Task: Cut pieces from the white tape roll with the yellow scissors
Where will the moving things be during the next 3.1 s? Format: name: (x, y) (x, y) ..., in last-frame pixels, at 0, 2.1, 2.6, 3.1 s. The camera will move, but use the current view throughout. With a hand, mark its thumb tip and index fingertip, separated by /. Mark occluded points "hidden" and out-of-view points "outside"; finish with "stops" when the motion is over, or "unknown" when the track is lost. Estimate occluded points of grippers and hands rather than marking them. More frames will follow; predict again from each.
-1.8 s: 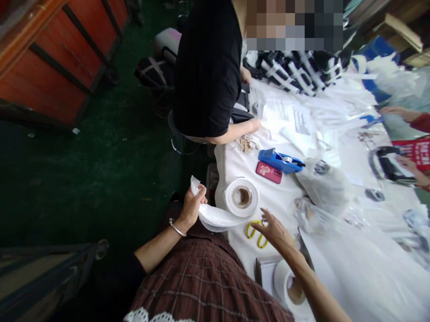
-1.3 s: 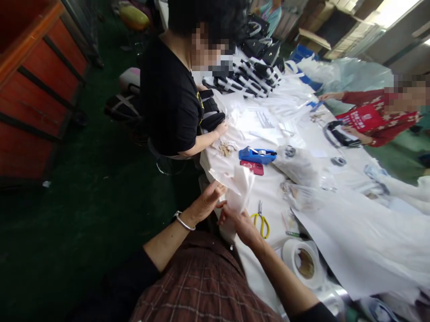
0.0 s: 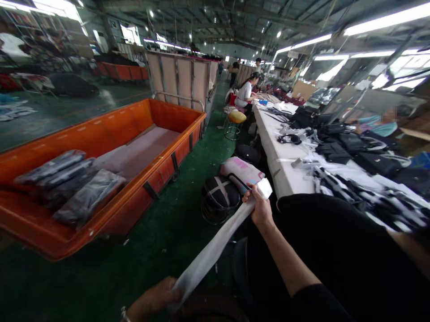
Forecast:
bundle of white tape strips: (216, 246) (241, 112) (255, 110) (268, 103)
left hand: (185, 291)/(183, 299) (234, 112)/(233, 112) (243, 108)/(243, 108) (255, 102)/(254, 103)

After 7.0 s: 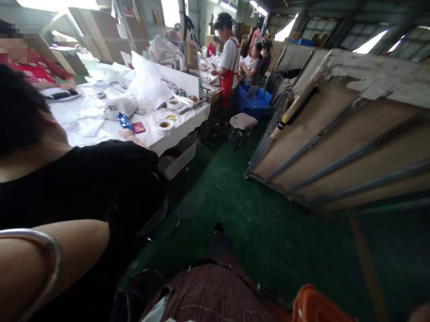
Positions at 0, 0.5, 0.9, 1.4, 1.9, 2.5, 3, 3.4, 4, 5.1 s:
yellow scissors: (170, 117) (170, 117) (170, 117) (170, 117) (168, 122) (160, 114) (159, 124) (162, 123) (165, 109) (167, 116)

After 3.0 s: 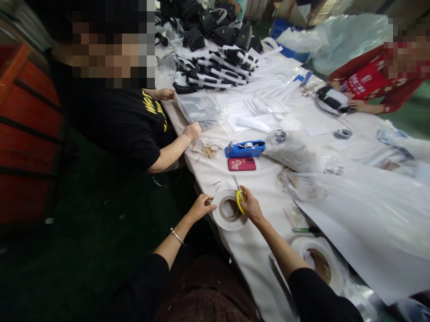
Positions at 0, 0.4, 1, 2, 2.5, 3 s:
white tape roll: (230, 210) (231, 215) (235, 219) (234, 222) (234, 217) hidden
yellow scissors: (240, 196) (241, 203) (228, 217) stops
left hand: (216, 207)/(215, 200) (218, 220)/(214, 210) (223, 226)/(218, 221) (226, 228)/(222, 223) (226, 229)/(219, 224) unknown
right hand: (239, 199)/(240, 186) (239, 204)/(240, 192) (215, 217)/(231, 230) (212, 210)/(219, 223) (213, 213)/(219, 226) (211, 216)/(220, 226)

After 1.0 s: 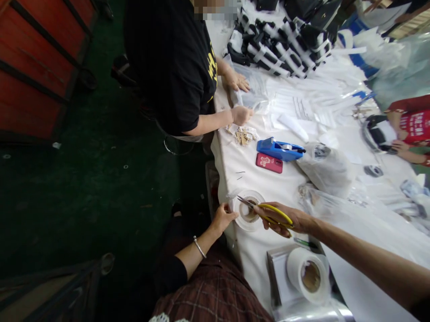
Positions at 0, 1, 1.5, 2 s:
yellow scissors: (267, 212) (255, 208) stops
right hand: (256, 209)/(264, 225) (240, 197)/(246, 213) (240, 201)/(243, 214) (236, 203)/(245, 215)

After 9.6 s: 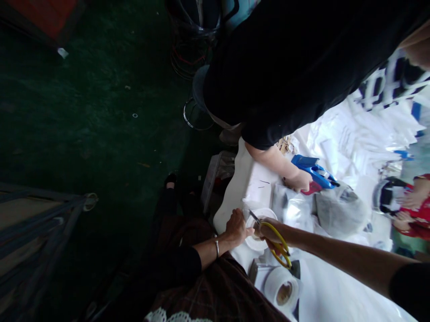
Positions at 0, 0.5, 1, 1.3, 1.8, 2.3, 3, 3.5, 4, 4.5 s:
white tape roll: (261, 229) (257, 228) (254, 227) (255, 227) (261, 242) (262, 232) (254, 227) stops
yellow scissors: (271, 239) (274, 236) (274, 254) (269, 249) (278, 247) (284, 247) (294, 248) (289, 231) (288, 220) hidden
left hand: (251, 231)/(243, 213) (250, 228)/(240, 211) (241, 221)/(230, 219) (250, 208)/(245, 214) (267, 243)/(269, 224) (269, 231)/(260, 209) (253, 222)/(242, 208) stops
right hand: (257, 234)/(263, 240) (263, 235)/(266, 238) (267, 238)/(269, 236) (266, 236)/(272, 233) (269, 243)/(267, 232) unknown

